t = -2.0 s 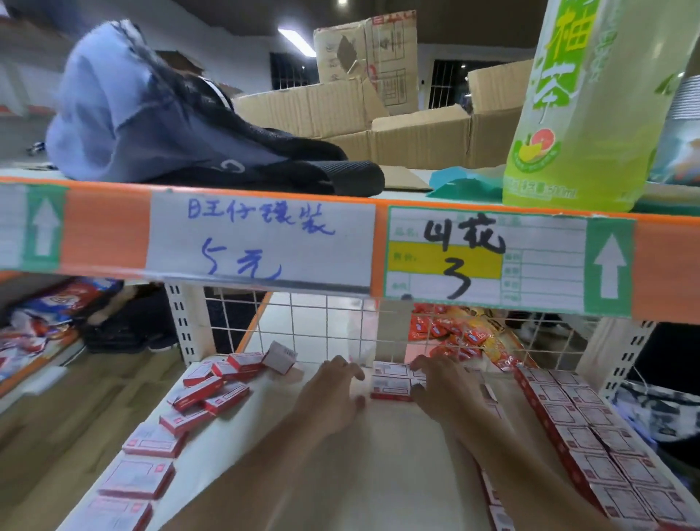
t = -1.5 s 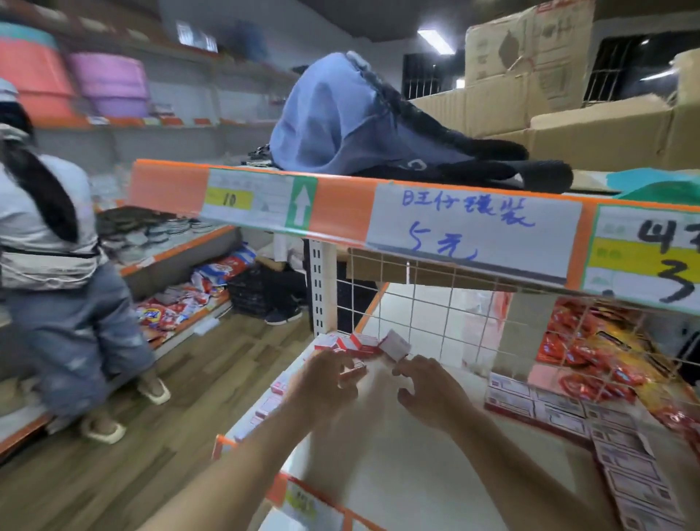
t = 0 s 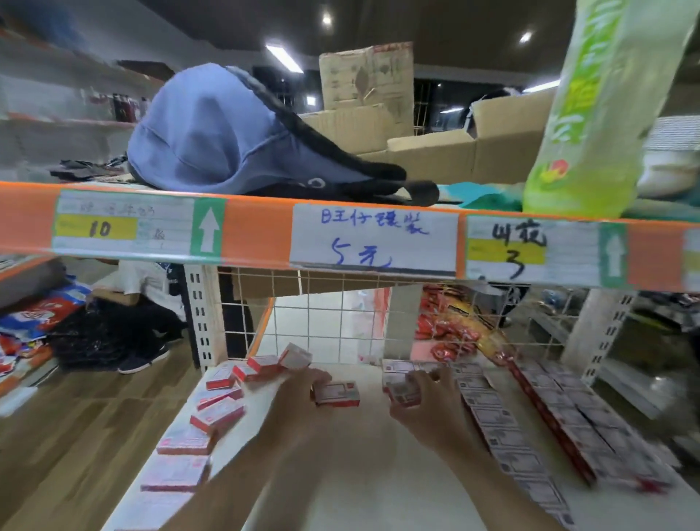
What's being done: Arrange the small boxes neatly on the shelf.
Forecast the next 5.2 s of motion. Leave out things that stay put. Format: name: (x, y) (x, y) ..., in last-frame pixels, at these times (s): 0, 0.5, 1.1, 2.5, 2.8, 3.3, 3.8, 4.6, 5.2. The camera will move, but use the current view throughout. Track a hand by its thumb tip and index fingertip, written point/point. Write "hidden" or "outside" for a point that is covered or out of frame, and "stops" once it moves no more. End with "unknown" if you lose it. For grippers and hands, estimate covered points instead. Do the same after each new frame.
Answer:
small red and white box: (336, 394) (396, 401) (397, 399) hidden (406, 396) stops
small red and white box: (404, 392) (458, 401) (440, 399) hidden (443, 398) stops
small red and white box: (186, 440) (186, 440) (186, 440) (186, 440) (186, 440) (186, 437) (199, 431) (335, 406) (409, 418)
small red and white box: (218, 414) (218, 414) (218, 414) (218, 414) (218, 414) (211, 414) (231, 404) (395, 403) (452, 417)
left hand: (339, 410)/(331, 377) (389, 402)/(393, 382) (387, 407)/(395, 391) (263, 429)/(256, 416) (176, 457)/(177, 438) (174, 448)/(183, 411) (195, 441)/(200, 422) (335, 421)/(335, 396) (408, 425)/(412, 407)
right hand: (389, 403)/(405, 377) (445, 409)/(457, 392) (426, 397)/(441, 385) (339, 395)/(343, 380) (260, 425)/(255, 401) (216, 422)/(199, 394) (218, 423)/(219, 390) (396, 410)/(390, 389) (446, 424)/(446, 398)

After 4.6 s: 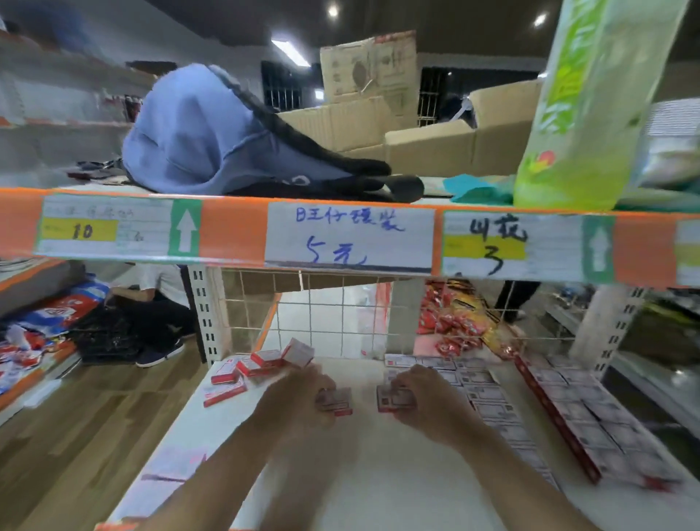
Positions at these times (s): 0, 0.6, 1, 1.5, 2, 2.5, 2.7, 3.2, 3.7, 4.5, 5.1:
small red and white box: (335, 401) (409, 413) stops
small red and white box: (395, 397) (452, 412) stops
small red and white box: (148, 498) (148, 498) (148, 498) (148, 498) (148, 498) (148, 498) (148, 498) (156, 503) (166, 491) (359, 442) (415, 438)
small red and white box: (175, 465) (175, 465) (175, 465) (175, 465) (175, 465) (175, 465) (175, 465) (181, 459) (245, 429) (438, 445) (459, 439)
left hand: (334, 415)/(336, 391) (408, 420)/(413, 402) (410, 417)/(411, 403) (414, 415)/(418, 404) (372, 417)/(367, 404) (206, 471)/(209, 445) (146, 508)/(154, 486) (144, 511)/(146, 507) (162, 485)/(187, 466) (349, 450)/(350, 443) (412, 444)/(422, 429)
right hand: (396, 405)/(390, 383) (447, 419)/(447, 393) (451, 420)/(450, 396) (450, 419)/(449, 394) (419, 405)/(420, 383) (277, 450)/(261, 429) (221, 459)/(190, 447) (177, 462)/(180, 452) (259, 434)/(248, 424) (459, 453)/(438, 424) (481, 446)/(459, 422)

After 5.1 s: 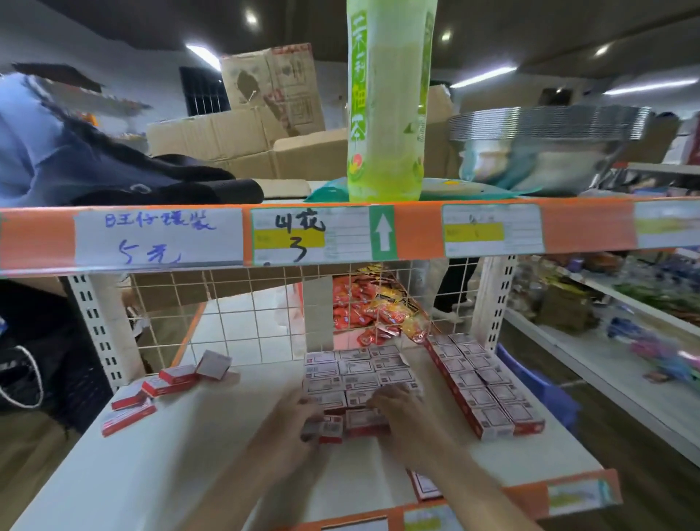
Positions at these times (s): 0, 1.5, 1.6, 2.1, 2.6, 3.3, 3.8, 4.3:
small red and white box: (163, 386) (163, 386) (163, 386) (158, 383) (152, 403) (144, 432) (177, 444) (288, 462)
small red and white box: (179, 374) (179, 374) (179, 374) (180, 374) (186, 373) (184, 412) (255, 422) (353, 445)
left hand: (321, 434)/(331, 418) (199, 464)/(199, 441) (169, 468)/(169, 444) (158, 383)/(143, 371) (182, 380)/(159, 383) (135, 443)/(139, 415) (159, 463)/(171, 418) (284, 486)/(288, 453)
right hand: (383, 423)/(365, 405) (250, 443)/(247, 428) (229, 440)/(225, 426) (182, 382)/(172, 355) (183, 377)/(180, 357) (168, 433)/(175, 402) (252, 435)/(247, 419) (354, 462)/(347, 424)

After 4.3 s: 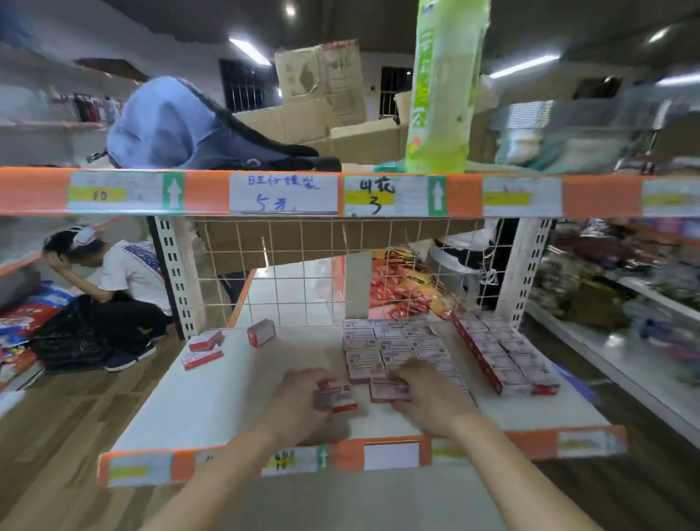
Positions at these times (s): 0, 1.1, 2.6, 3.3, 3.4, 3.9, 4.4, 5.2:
small red and white box: (335, 399) (371, 388) hidden hidden hidden hidden (371, 386) (371, 386)
small red and white box: (389, 390) (407, 387) hidden hidden hidden hidden (406, 384) (406, 384)
small red and white box: (202, 357) (202, 357) (202, 356) (178, 359) (180, 360) (264, 384) (358, 404) (372, 405)
small red and white box: (206, 340) (206, 340) (202, 339) (210, 337) (225, 343) (319, 376) (415, 404) (414, 404)
left hand: (336, 408)/(337, 388) (367, 395)/(371, 382) (191, 362)/(180, 353) (169, 362)/(167, 356) (172, 364)/(171, 355) (259, 391)/(258, 376) (371, 419)/(364, 398) (375, 415)/(372, 401)
right hand: (392, 398)/(385, 371) (413, 390)/(405, 374) (212, 336)/(198, 326) (218, 342)/(216, 337) (229, 350)/(225, 336) (323, 387)/(317, 377) (413, 416)/(407, 381) (416, 410)/(411, 394)

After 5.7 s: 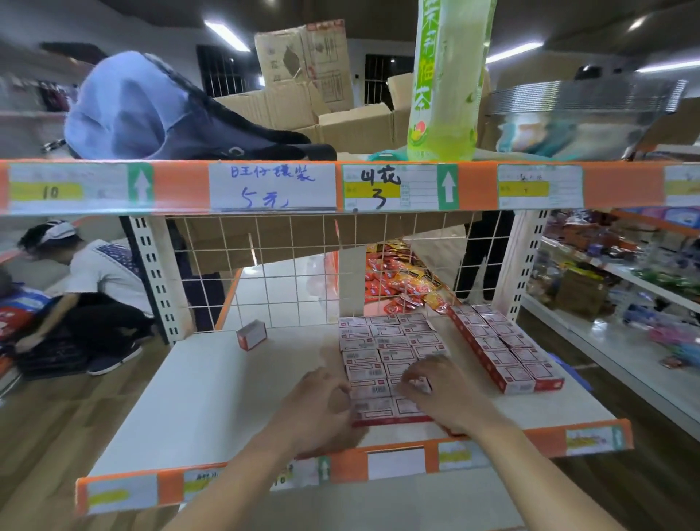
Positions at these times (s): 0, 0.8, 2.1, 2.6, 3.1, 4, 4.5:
small red and white box: (411, 407) hidden hidden hidden hidden (431, 408) (431, 408)
small red and white box: (252, 335) (252, 335) (281, 351) (402, 373) (519, 393) (531, 393) (537, 393)
left hand: (363, 400)/(357, 396) (233, 359)/(228, 341) (270, 364)/(273, 350) (391, 391)/(396, 382) (509, 403)/(506, 379) (528, 408)/(521, 383) (545, 408)/(528, 377)
right hand: (396, 379)/(399, 382) (265, 346)/(265, 329) (286, 359)/(284, 353) (411, 382)/(406, 368) (527, 409)/(521, 389) (550, 402)/(543, 383) (556, 406)/(547, 386)

